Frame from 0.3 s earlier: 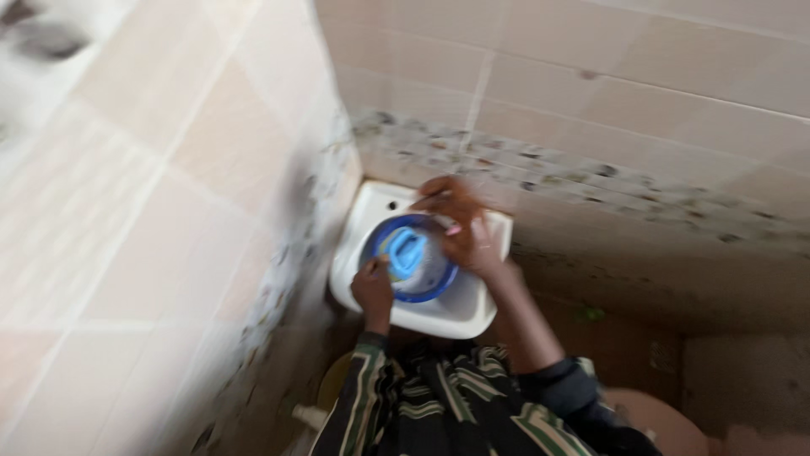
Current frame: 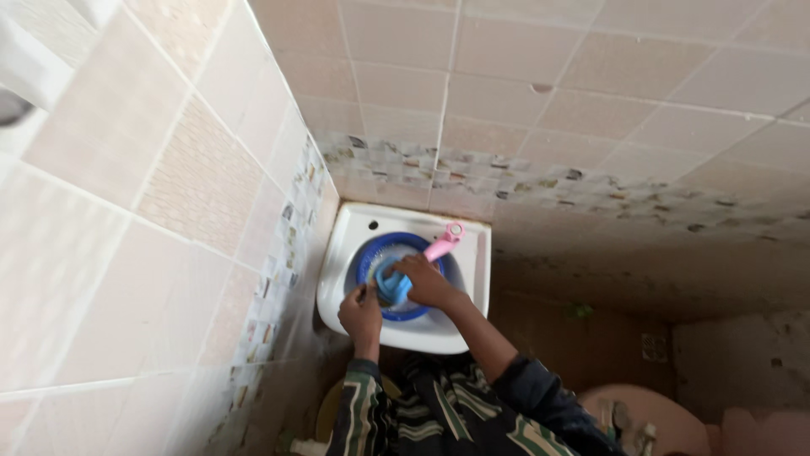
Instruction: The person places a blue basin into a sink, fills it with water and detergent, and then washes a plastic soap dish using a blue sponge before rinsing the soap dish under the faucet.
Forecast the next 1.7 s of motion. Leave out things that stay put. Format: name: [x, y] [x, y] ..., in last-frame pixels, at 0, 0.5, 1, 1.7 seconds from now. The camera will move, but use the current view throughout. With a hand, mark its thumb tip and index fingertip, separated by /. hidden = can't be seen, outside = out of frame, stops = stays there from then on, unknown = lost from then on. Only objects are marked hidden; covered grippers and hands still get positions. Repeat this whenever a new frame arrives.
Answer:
blue scrubbing sponge with handle: [392, 284] [411, 295] [407, 291] [419, 284]
left hand: [373, 281]/[367, 284] [388, 300]/[377, 291] [400, 315]/[380, 289] [407, 317]/[390, 290]
right hand: [415, 289]/[389, 272] [408, 308]/[414, 297] [409, 301]/[415, 292] [415, 292]/[424, 284]

